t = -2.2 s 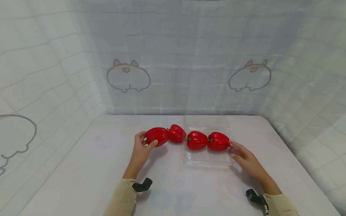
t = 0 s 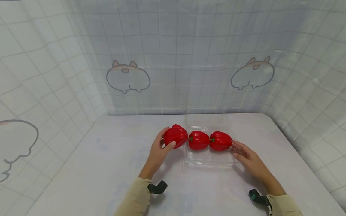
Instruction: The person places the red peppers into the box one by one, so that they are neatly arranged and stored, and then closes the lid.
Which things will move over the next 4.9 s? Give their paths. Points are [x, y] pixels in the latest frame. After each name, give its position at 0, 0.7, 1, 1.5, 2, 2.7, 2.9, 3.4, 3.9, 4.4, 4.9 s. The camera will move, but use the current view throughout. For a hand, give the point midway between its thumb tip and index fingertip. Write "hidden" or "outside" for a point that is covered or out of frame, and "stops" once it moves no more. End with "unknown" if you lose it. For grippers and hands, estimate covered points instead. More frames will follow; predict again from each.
red bell pepper: [175, 137] [182, 136] [183, 135] [184, 135] [184, 132] [196, 136] [199, 137] [204, 141] [208, 146] [211, 148] [215, 152]
left hand: [168, 136] [177, 135] [178, 134] [179, 134] [179, 131] [190, 134] [194, 136] [200, 140] [204, 145] [206, 148] [211, 152]

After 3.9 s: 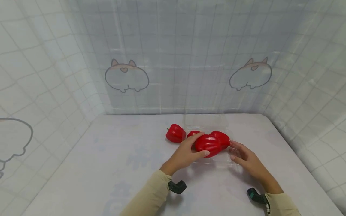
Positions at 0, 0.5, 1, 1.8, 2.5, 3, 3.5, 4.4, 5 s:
red bell pepper: [208, 145] [211, 147] [214, 151] [218, 153] [220, 153] [223, 153] stops
left hand: [203, 144] [206, 147] [210, 151] [211, 150] [211, 152] [211, 153] stops

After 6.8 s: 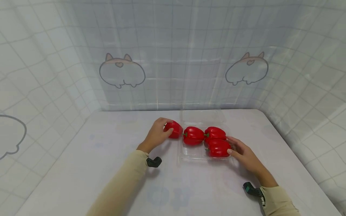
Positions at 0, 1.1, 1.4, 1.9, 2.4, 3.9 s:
red bell pepper: [173, 130] [173, 129] [172, 130] [167, 127] [170, 127] [189, 134]
left hand: [168, 127] [166, 125] [165, 126] [159, 124] [162, 125] [183, 134]

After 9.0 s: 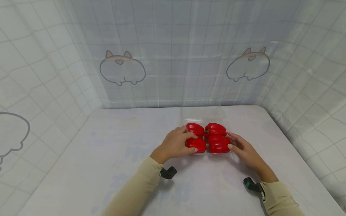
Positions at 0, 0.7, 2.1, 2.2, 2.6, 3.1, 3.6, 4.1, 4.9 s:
clear plastic box lid: [203, 113] [203, 113] [203, 113] [203, 113] [201, 113] [201, 111] [200, 104] [201, 99] [202, 103]
left hand: [191, 146] [190, 147] [172, 115] [172, 115] [175, 115] [175, 112] [175, 109] [175, 106] [175, 104]

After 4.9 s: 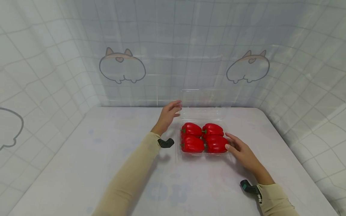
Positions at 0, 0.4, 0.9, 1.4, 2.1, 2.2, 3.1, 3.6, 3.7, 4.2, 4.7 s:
clear plastic box lid: [205, 104] [206, 107] [208, 110] [209, 116] [208, 126] [208, 127] [207, 133] stops
left hand: [175, 104] [176, 102] [178, 105] [178, 113] [178, 126] [178, 127] [179, 137] [178, 140] [178, 140] [177, 139] [173, 140]
right hand: [222, 141] [222, 141] [222, 141] [222, 140] [223, 141] [224, 140] [232, 137] [230, 141] [229, 141] [229, 145] [229, 146]

